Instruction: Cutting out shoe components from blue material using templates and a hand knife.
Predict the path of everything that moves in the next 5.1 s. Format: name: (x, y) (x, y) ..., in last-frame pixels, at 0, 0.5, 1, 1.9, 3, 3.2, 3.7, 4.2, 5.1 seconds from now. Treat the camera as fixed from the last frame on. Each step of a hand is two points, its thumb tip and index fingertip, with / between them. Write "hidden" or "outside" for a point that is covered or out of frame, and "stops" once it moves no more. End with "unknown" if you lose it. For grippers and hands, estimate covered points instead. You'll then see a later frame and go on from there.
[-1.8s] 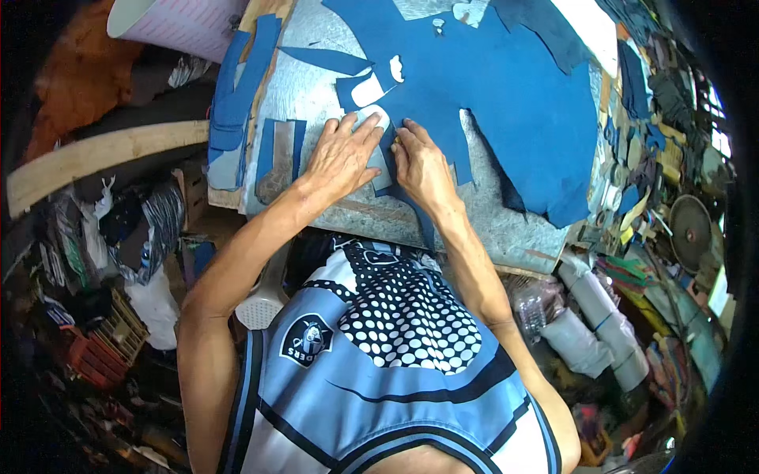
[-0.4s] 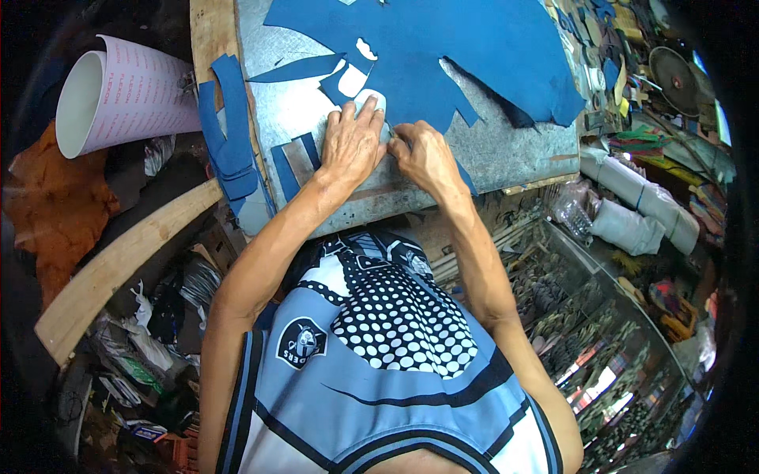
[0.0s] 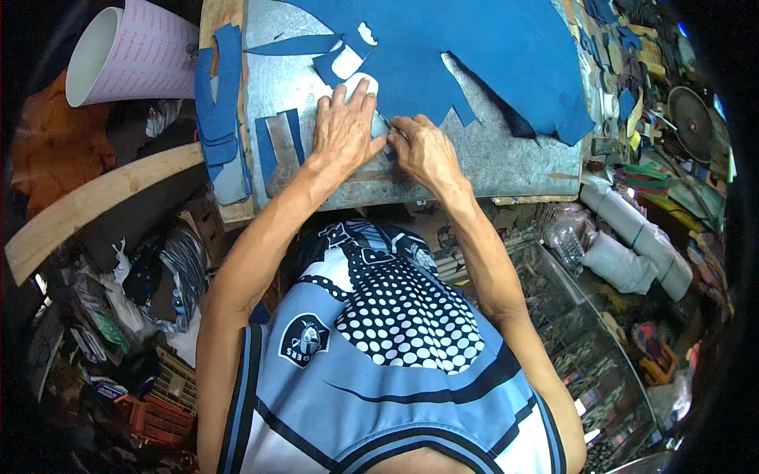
hand knife: (390, 127) (436, 179) (398, 145) (411, 121) (482, 141) (484, 169) (484, 208) (474, 212) (482, 212)
L-shaped silver template: (365, 95) (364, 101) (364, 103) (362, 101) (477, 87) (480, 109) (453, 155) (447, 163) (468, 162)
L-shaped blue leather piece: hidden hidden hidden hidden (454, 90) (457, 103) (434, 157) (364, 123) (372, 132)
left hand: (380, 137)/(371, 93) (379, 136)/(367, 105) (380, 138)/(374, 122) (382, 146)/(380, 132) (394, 142)/(397, 126) (420, 150)/(430, 133) (415, 171)/(427, 152) (356, 100)/(341, 78) (591, 447)/(598, 438)
right hand: (399, 135)/(396, 124) (443, 189)/(438, 174) (417, 145)/(399, 139) (430, 125)/(412, 122) (468, 122)/(471, 124) (478, 139)/(477, 138) (470, 186)/(469, 186) (458, 196)/(456, 200) (473, 189)/(472, 190)

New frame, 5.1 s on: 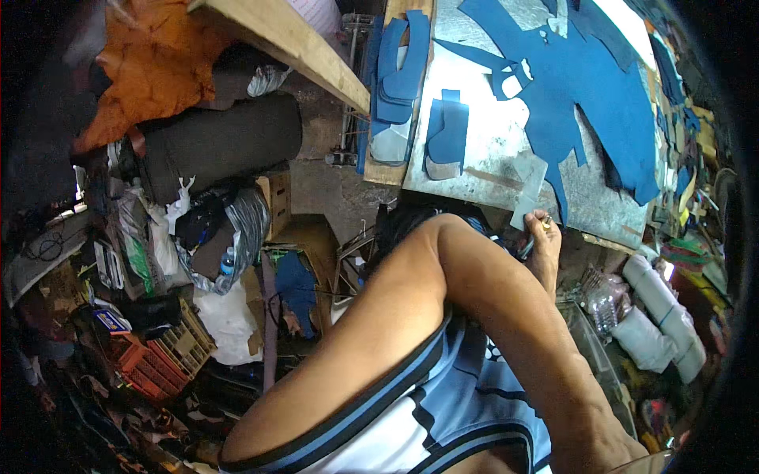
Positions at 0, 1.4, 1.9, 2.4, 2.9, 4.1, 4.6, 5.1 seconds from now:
hand knife: (533, 241) (572, 221) (613, 223) (599, 219) (606, 208) (606, 158) (598, 164) (578, 180)
L-shaped silver template: (529, 190) (570, 207) (614, 216) (596, 185) (591, 173) (595, 105) (584, 114) (556, 132)
L-shaped blue leather piece: (447, 134) (447, 134) (447, 134) (447, 134) (447, 134) (461, 122) (454, 128) (468, 134)
left hand: outside (542, 214)/(548, 201) (593, 208)/(586, 207) (584, 180)/(579, 165) (532, 97)/(523, 72) (461, 155)/(436, 131) (433, 152)/(424, 132) (436, 146)/(429, 136)
right hand: (529, 216)/(527, 217) (562, 216)/(558, 222) (614, 206)/(603, 200) (594, 199)/(586, 195) (597, 192)/(592, 184) (607, 128)/(600, 118) (597, 135)/(590, 125) (570, 155)/(564, 146)

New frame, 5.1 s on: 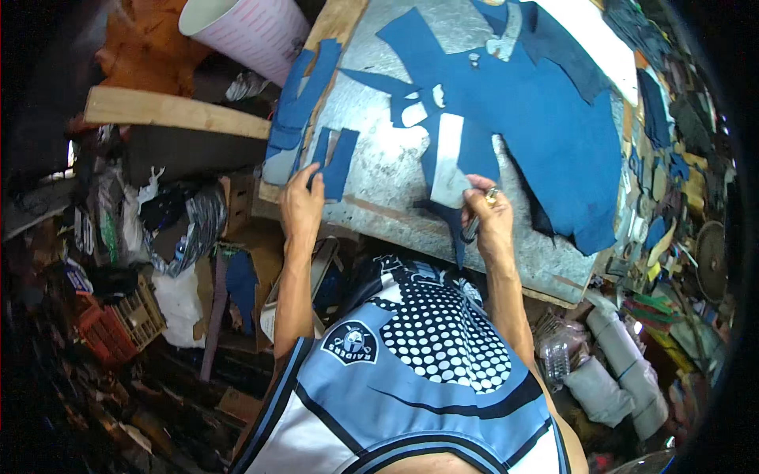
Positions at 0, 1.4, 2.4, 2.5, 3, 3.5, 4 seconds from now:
hand knife: (477, 219) (623, 201) (660, 197) (668, 226) (527, 214) (494, 196) (493, 197)
L-shaped silver template: (448, 164) (574, 138) stops
angular grey metal template: hidden hidden (665, 187) (676, 196) (504, 176) (462, 174) (465, 178)
left hand: (320, 175)/(317, 165) (442, 212)/(446, 172) (462, 228)/(462, 186) (475, 229)/(474, 187) (429, 194)/(422, 171) (452, 191)/(442, 141) (450, 199)/(454, 145)
right hand: (467, 190)/(466, 180) (624, 195)/(625, 194) (651, 191)/(652, 198) (672, 204)/(667, 203) (501, 209)/(519, 179) (493, 200)/(490, 176) (492, 203)/(490, 184)

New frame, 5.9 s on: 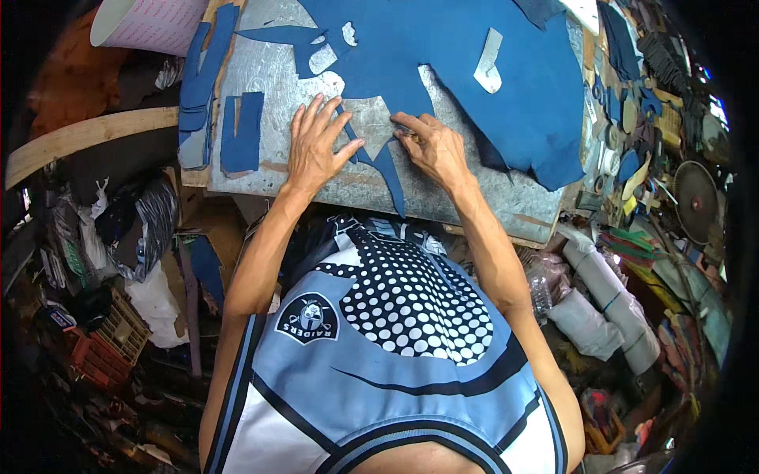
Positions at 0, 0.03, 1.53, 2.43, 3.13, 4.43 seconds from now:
hand knife: (404, 133) (404, 133) (373, 113) (391, 162) (392, 109) (389, 100)
angular grey metal template: (369, 123) (369, 124) (385, 102) (397, 122) (383, 121) (382, 123)
left hand: (359, 143)/(348, 115) (360, 143)/(348, 115) (448, 133)/(434, 109) (378, 152)/(392, 140) (381, 156)/(386, 136) (377, 154)/(378, 120)
right hand: (402, 137)/(398, 118) (402, 136)/(398, 118) (373, 127)/(374, 114) (401, 177)/(399, 161) (404, 111)/(399, 95) (402, 102)/(392, 91)

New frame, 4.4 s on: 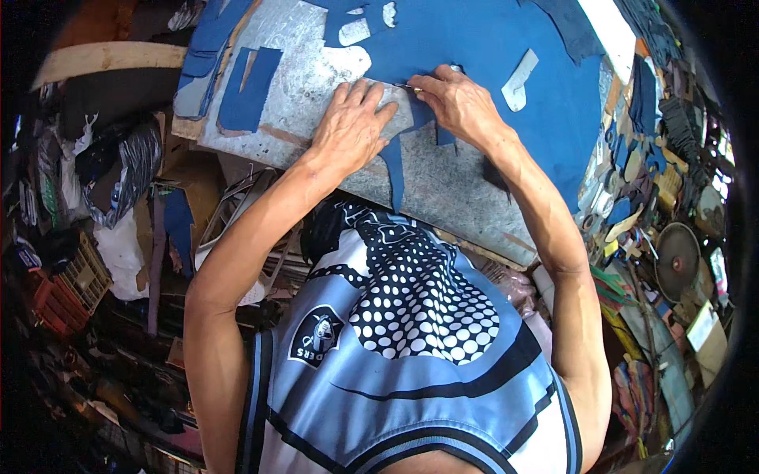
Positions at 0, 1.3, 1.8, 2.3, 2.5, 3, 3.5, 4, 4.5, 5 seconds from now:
hand knife: (410, 88) (437, 111) (438, 183) (425, 157) (420, 159) (421, 168) (412, 190) (432, 212) (426, 188) (483, 220)
angular grey metal template: (396, 109) (415, 104) (404, 113) (419, 126) (413, 132) (415, 141) (422, 143) (429, 154) (423, 161) (470, 187)
left hand: (383, 139)/(393, 105) (404, 144)/(420, 111) (386, 139)/(405, 110) (401, 146)/(422, 134) (401, 151)/(420, 139) (407, 153)/(419, 145) (412, 165)/(423, 163) (413, 169)/(437, 169) (398, 169)/(424, 138) (396, 183)/(419, 148)
right hand: (423, 93)/(416, 79) (442, 121)/(443, 108) (435, 186)/(443, 174) (421, 161)/(427, 157) (417, 165)/(426, 159) (421, 171)/(423, 168) (410, 193)/(416, 188) (429, 213)/(442, 211) (424, 181)/(433, 181) (480, 207)/(483, 205)

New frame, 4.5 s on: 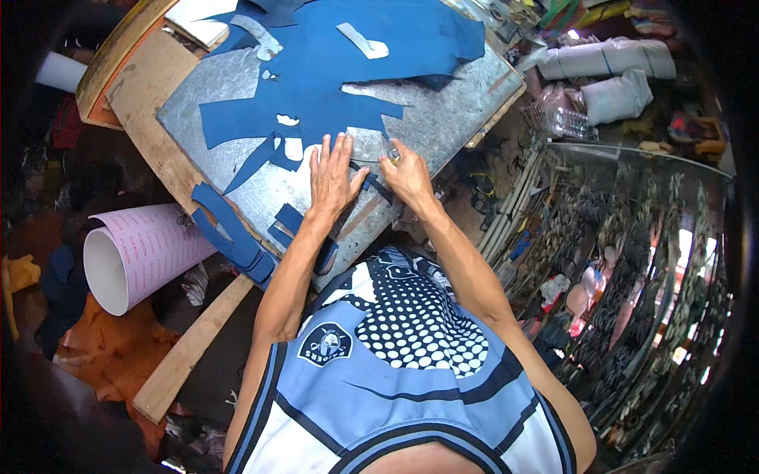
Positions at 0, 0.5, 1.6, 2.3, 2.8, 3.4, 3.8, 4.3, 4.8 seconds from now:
hand knife: (393, 154) (446, 118) outside (486, 2) (493, 20) (490, 14) (504, 18) (512, 16) (514, 32)
angular grey metal template: (366, 146) (405, 117) (473, 9) outside (454, 5) (448, 0) (463, 15) (470, 7) (475, 28)
large blue leather hide: (338, 59) (338, 59) (338, 59) (338, 59) (349, 53) (351, 54) (341, 71) (344, 67) (356, 75)
left hand: (365, 170)/(346, 136) (374, 178)/(351, 146) (388, 195)/(370, 177) (438, 194)/(427, 191) (344, 143)/(332, 152) (325, 150)/(331, 161) (309, 156)/(306, 162) (409, 97)/(409, 108) (419, 126)/(418, 126)
right hand: (382, 155)/(393, 143) (429, 116)/(431, 110) outside outside (468, 3)/(472, 6) outside (480, 10)/(479, 7) (489, 6)/(490, 4) (492, 24)/(492, 23)

